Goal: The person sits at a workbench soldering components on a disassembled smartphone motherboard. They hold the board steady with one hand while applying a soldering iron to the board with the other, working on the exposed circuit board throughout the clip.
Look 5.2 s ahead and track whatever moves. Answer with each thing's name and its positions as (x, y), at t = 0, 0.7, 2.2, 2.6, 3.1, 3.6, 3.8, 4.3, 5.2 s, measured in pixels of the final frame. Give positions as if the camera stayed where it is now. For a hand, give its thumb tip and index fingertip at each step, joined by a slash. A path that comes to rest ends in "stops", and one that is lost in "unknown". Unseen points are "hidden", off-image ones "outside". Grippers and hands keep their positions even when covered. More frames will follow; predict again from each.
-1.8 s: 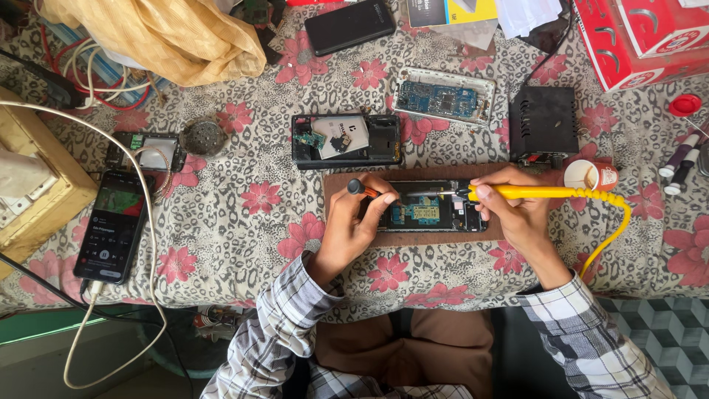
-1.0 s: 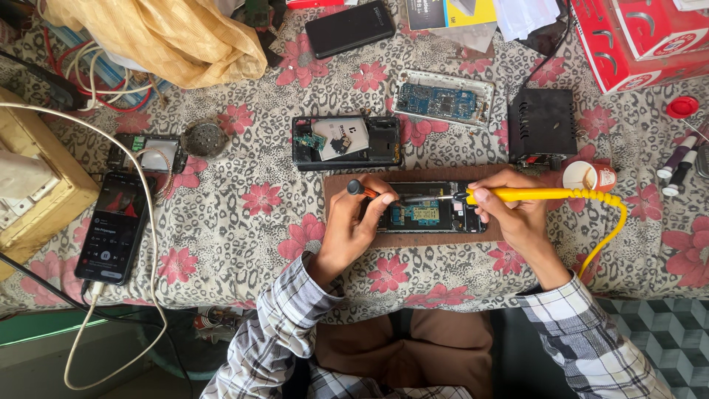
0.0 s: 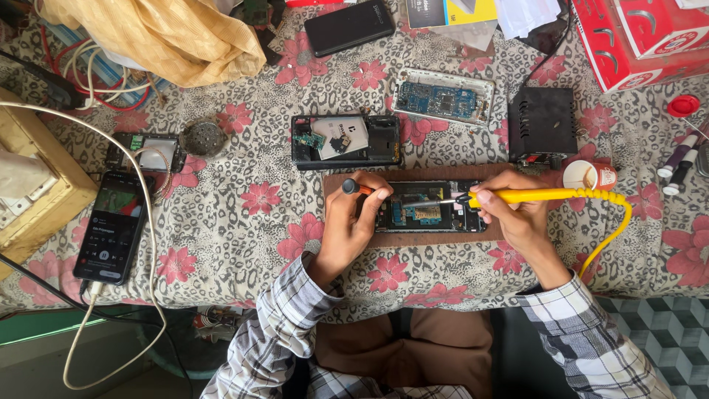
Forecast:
yellow soldering iron: (518, 196) (526, 194) (539, 193) (539, 190) (551, 187) stops
right hand: (484, 193)/(480, 193) (493, 190)/(490, 194) (504, 186)/(511, 195) (506, 183)/(512, 192) (521, 179)/(525, 185) stops

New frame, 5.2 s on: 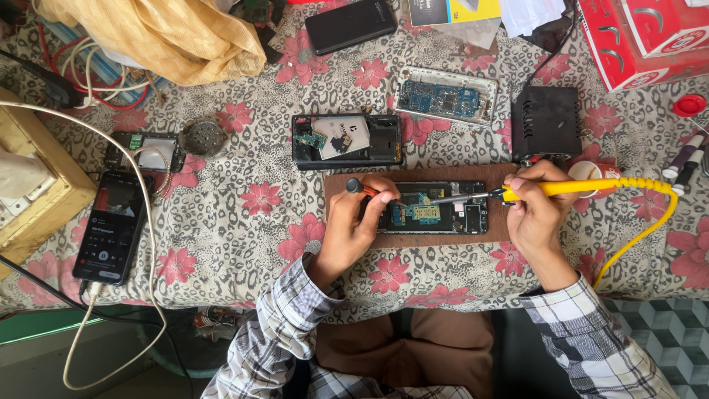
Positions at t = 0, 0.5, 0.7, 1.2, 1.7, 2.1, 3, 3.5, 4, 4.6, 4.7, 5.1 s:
yellow soldering iron: (552, 188) (551, 190) (550, 189) (550, 189) (550, 190) (549, 189) (545, 189) (537, 189) (529, 190) stops
right hand: (521, 180)/(526, 189) (520, 181)/(526, 189) (520, 181)/(524, 190) (520, 180)/(525, 190) (522, 181)/(525, 190) (520, 180)/(525, 189) (513, 180)/(516, 189) (506, 180)/(509, 188) (495, 182)/(495, 186) stops

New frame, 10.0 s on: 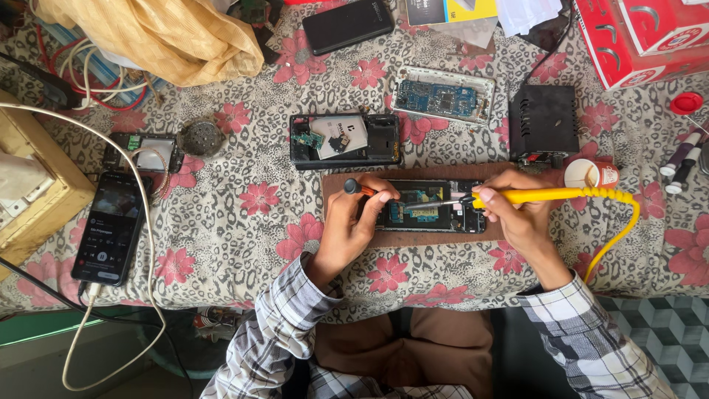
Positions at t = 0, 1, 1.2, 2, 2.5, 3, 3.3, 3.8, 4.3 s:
yellow soldering iron: (522, 196) (530, 191) (535, 190) (537, 191) (535, 190) (531, 189) stops
right hand: (487, 191)/(484, 193) (497, 184)/(500, 192) (502, 184)/(506, 191) (504, 180)/(507, 189) (502, 181)/(506, 189) (498, 180)/(501, 188) (497, 179)/(500, 187) (497, 180)/(497, 186) (495, 180)/(494, 185)

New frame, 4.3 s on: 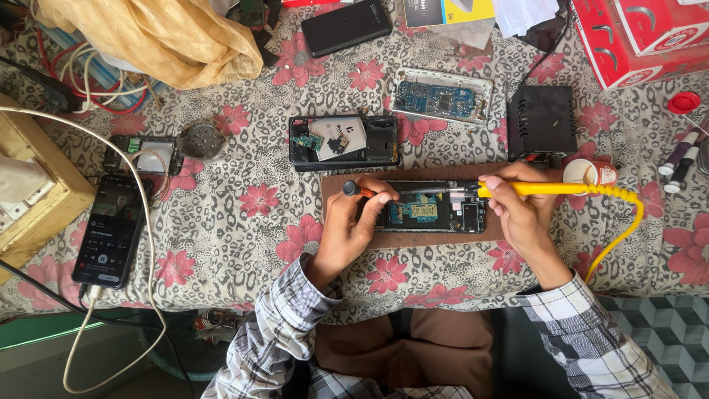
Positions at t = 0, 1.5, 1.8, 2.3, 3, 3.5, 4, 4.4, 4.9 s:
yellow soldering iron: (526, 188) (534, 188) (535, 189) (536, 191) (530, 254) (539, 244) (540, 193) (547, 191) (539, 193)
right hand: (494, 181)/(493, 185) (501, 181)/(507, 190) (503, 181)/(507, 191) (504, 180)/(506, 190) (474, 220)/(483, 225) (483, 216)/(487, 219) (508, 181)/(510, 194) (516, 182)/(519, 193) (507, 184)/(509, 195)

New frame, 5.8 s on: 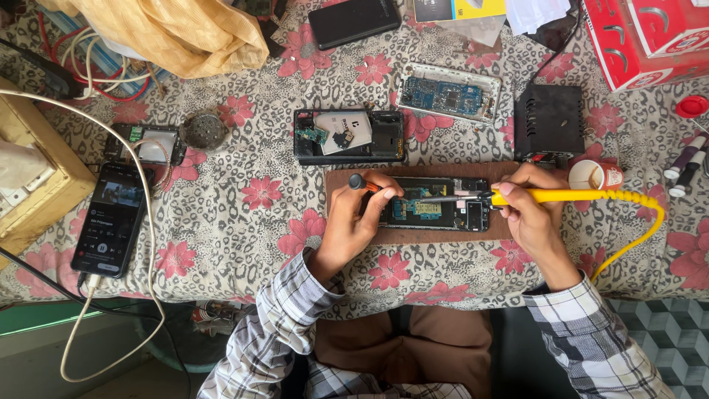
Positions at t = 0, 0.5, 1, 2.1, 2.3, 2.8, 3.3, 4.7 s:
right hand: (507, 186)/(511, 196) (502, 188)/(501, 196) (502, 187)/(499, 194) (499, 187)/(496, 193) (501, 187)/(498, 194) (496, 188)/(493, 194) (494, 188)/(490, 193) (492, 193)/(486, 196)

